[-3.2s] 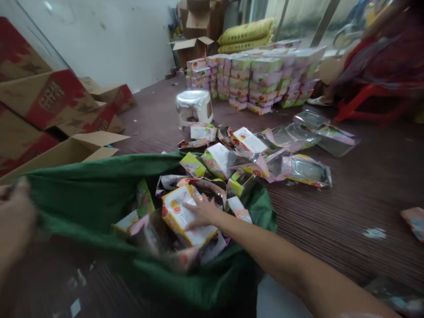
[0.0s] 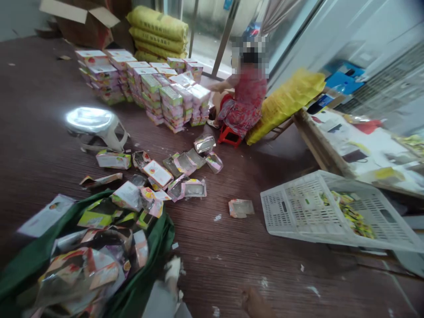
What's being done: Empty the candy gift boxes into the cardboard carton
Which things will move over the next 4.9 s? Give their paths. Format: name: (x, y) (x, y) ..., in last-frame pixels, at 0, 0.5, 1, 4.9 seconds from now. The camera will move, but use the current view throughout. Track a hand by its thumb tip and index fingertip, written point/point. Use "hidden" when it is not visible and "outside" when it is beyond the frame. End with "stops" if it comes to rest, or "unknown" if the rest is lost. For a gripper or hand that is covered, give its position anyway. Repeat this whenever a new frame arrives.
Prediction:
flattened orange candy box: (241, 208) (241, 208) (238, 207) (201, 190)
bunch of pink windowed candy boxes: (192, 188) (192, 188) (192, 188) (186, 178)
right hand: (240, 304)/(234, 301) (253, 234)/(243, 228) (244, 200)/(236, 195) (199, 174)/(197, 174)

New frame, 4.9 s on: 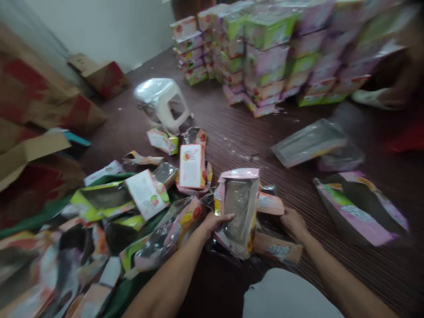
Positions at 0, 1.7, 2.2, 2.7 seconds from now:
green woven sack: (73, 265) (73, 265) outside outside
bunch of pink windowed candy boxes: (238, 210) (84, 242) (85, 239) (69, 247)
left hand: (238, 215)/(235, 209) outside outside outside
right hand: (280, 214)/(276, 210) (92, 227)/(122, 198) (89, 227)/(117, 196) (71, 238)/(105, 205)

